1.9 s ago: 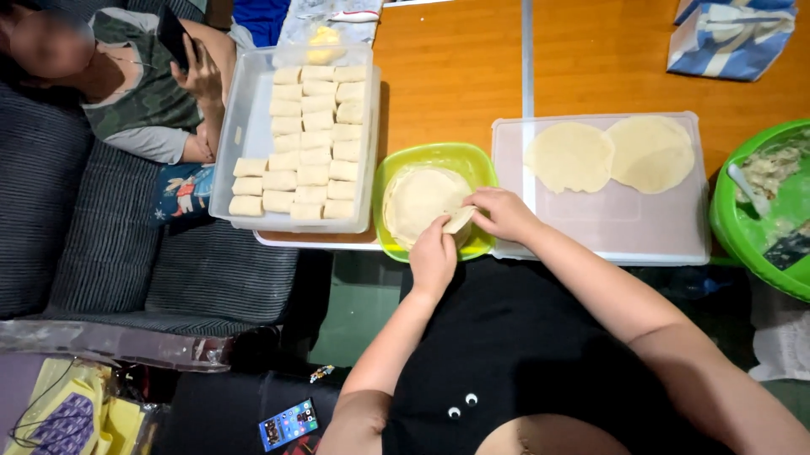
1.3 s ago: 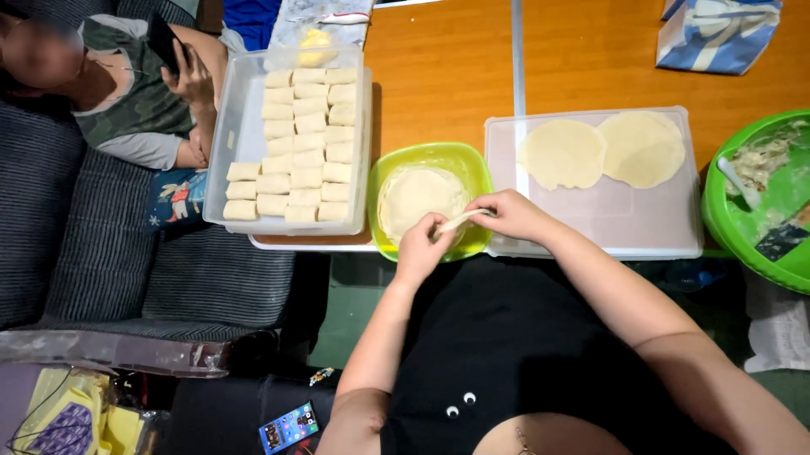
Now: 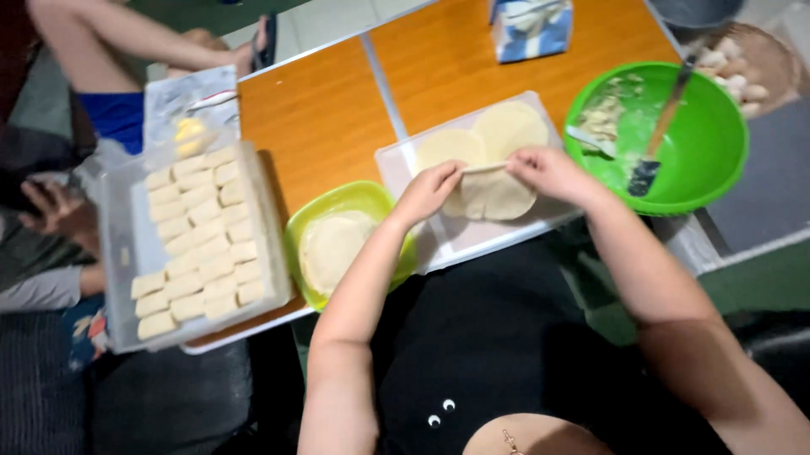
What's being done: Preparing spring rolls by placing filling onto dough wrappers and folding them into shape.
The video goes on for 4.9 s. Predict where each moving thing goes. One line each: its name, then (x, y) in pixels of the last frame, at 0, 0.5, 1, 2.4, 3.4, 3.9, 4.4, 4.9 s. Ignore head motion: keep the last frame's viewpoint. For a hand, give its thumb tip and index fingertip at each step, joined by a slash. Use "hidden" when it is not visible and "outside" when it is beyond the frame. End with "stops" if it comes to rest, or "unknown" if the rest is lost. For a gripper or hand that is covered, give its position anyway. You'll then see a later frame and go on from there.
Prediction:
round dough wrapper: (489, 191) (526, 174) (530, 181) (532, 179) (532, 178) (528, 181) (524, 184) (535, 182)
left hand: (460, 174)/(465, 176) (498, 178)/(510, 174) (497, 188)/(510, 173) (506, 166)/(524, 146) (503, 171)/(511, 153) (505, 217)/(513, 201) (501, 220)/(510, 202) (391, 207)/(390, 198)
right hand: (509, 168)/(508, 175) (543, 203)/(540, 196) (546, 190)/(553, 171) (557, 175)/(559, 153) (553, 188)/(555, 159) (529, 150)/(525, 139) (535, 143)/(537, 135) (478, 174)/(471, 160)

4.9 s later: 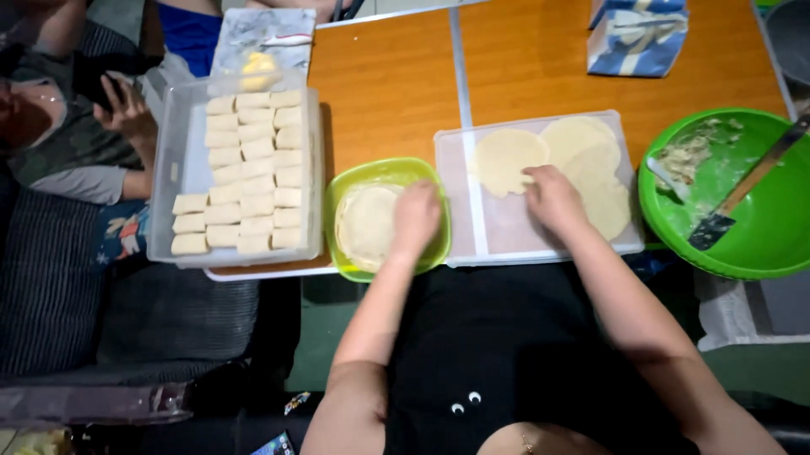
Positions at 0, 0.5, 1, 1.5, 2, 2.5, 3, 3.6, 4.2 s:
round dough wrapper: (373, 225) (382, 224) (382, 225) (381, 227) (387, 229) stops
left hand: (434, 200)/(435, 190) (355, 241)/(346, 228) (352, 248)/(340, 235) (359, 248)/(345, 235) (374, 217)/(375, 195) (396, 209)/(390, 209) (393, 212)/(388, 208) (399, 211)/(390, 205) (400, 209)/(393, 204)
right hand: (530, 189)/(526, 173) (413, 202)/(411, 194) (412, 202)/(415, 201) (407, 208)/(408, 200) (408, 199)/(407, 199) stops

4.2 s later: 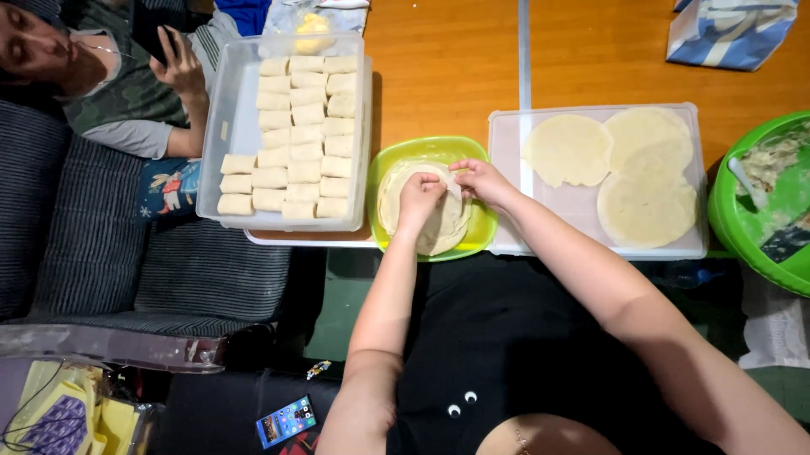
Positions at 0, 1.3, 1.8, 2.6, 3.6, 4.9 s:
left hand: (444, 184)/(437, 178) (443, 175)/(443, 172) (442, 178)/(439, 178) (432, 184)/(437, 173) (423, 190)/(433, 174) (407, 191)/(409, 179)
right hand: (456, 179)/(450, 169) (457, 177)/(453, 162) (457, 177)/(454, 165) (456, 180)/(453, 169) (441, 197)/(441, 192) (445, 207)/(443, 198)

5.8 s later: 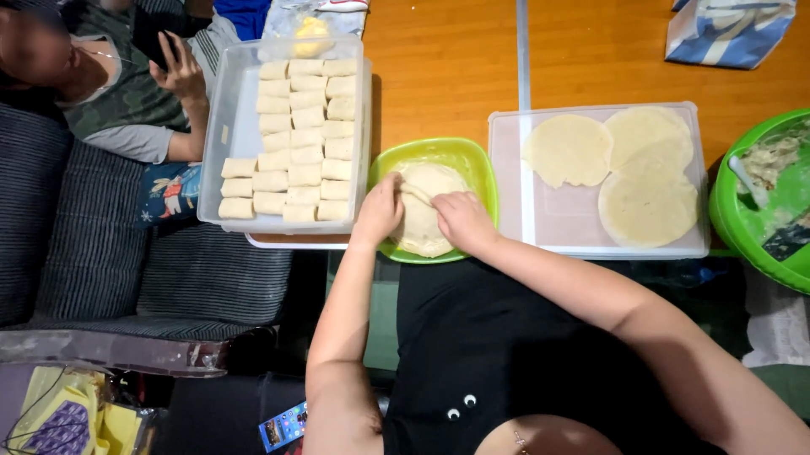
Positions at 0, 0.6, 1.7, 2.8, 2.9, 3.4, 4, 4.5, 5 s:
round dough wrapper: (419, 215) (420, 215) (416, 220) (416, 227) (416, 229) (417, 233) (419, 240) (424, 245) (435, 252)
left hand: (397, 196)/(398, 178) (399, 201)/(402, 185) (399, 215)/(401, 198) (401, 233)/(401, 210) (402, 234)/(401, 216) (404, 241)/(404, 221) (406, 253)/(411, 235) (411, 257)/(415, 242) (423, 266)/(431, 248)
right hand: (440, 215)/(434, 200) (440, 219)/(431, 199) (430, 224)/(423, 204) (433, 232)/(424, 218) (433, 232)/(425, 218) (433, 235)/(426, 224) (437, 242)/(427, 232) (438, 245)/(429, 232) (453, 249)/(442, 239)

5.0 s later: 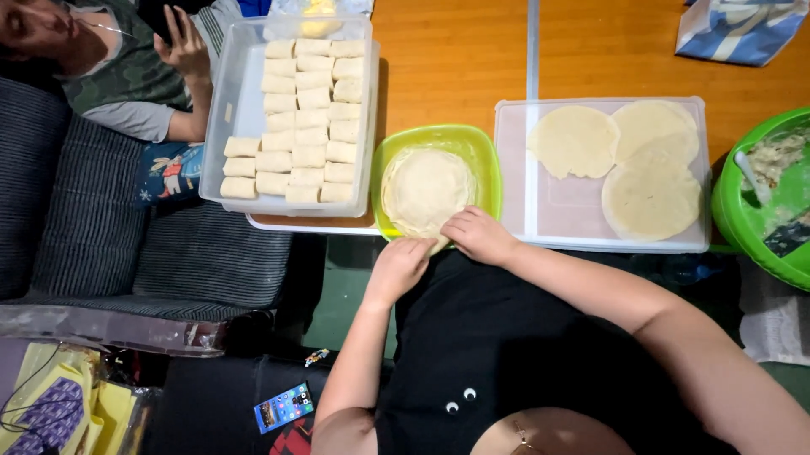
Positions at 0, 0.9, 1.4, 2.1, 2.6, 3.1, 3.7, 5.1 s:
round dough wrapper: (438, 244) (492, 216) (544, 210) (556, 208) (583, 201) (589, 201) (584, 227) (561, 183)
left hand: (425, 258)/(434, 239) (491, 216)/(498, 210) (530, 224)/(549, 220) (538, 212)/(543, 203) (558, 195)/(564, 189) (566, 195)/(572, 187) (564, 212)/(570, 205) (540, 220)/(545, 214)
right hand: (456, 242)/(445, 230) (504, 217)/(483, 201) (548, 211)/(541, 205) (563, 211)/(563, 202) (593, 203)/(594, 195) (605, 202)/(604, 193) (598, 221)/(597, 214) (588, 208)/(600, 199)

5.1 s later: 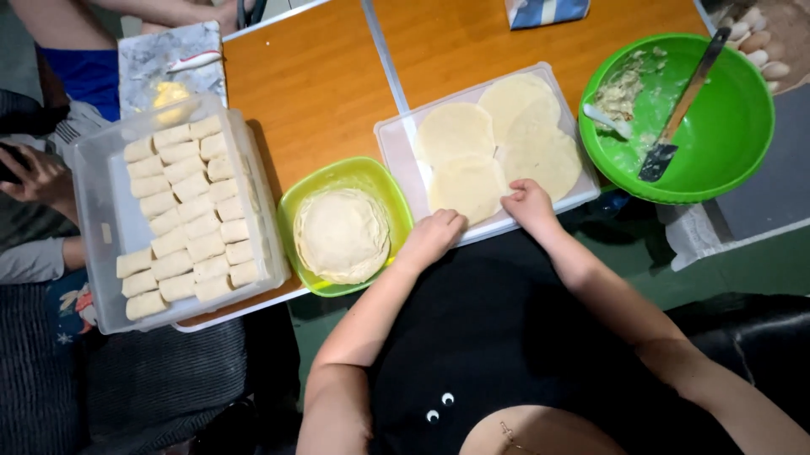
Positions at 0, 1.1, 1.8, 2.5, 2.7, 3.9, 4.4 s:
white spoon: (606, 121) (606, 121) (606, 121) (628, 95) (676, 98) (639, 113) (644, 125)
left hand: (459, 231)/(461, 224) (464, 226)/(462, 219) (474, 236)/(470, 228) (478, 239)/(476, 211) (473, 238)/(470, 204) (470, 239)/(472, 212) (471, 239)/(471, 213)
right hand: (502, 199)/(510, 186) (495, 199)/(495, 189) (513, 196)/(511, 188) (612, 117)/(619, 105) (643, 110)/(650, 104) (660, 139)/(645, 125) (657, 146)/(651, 134)

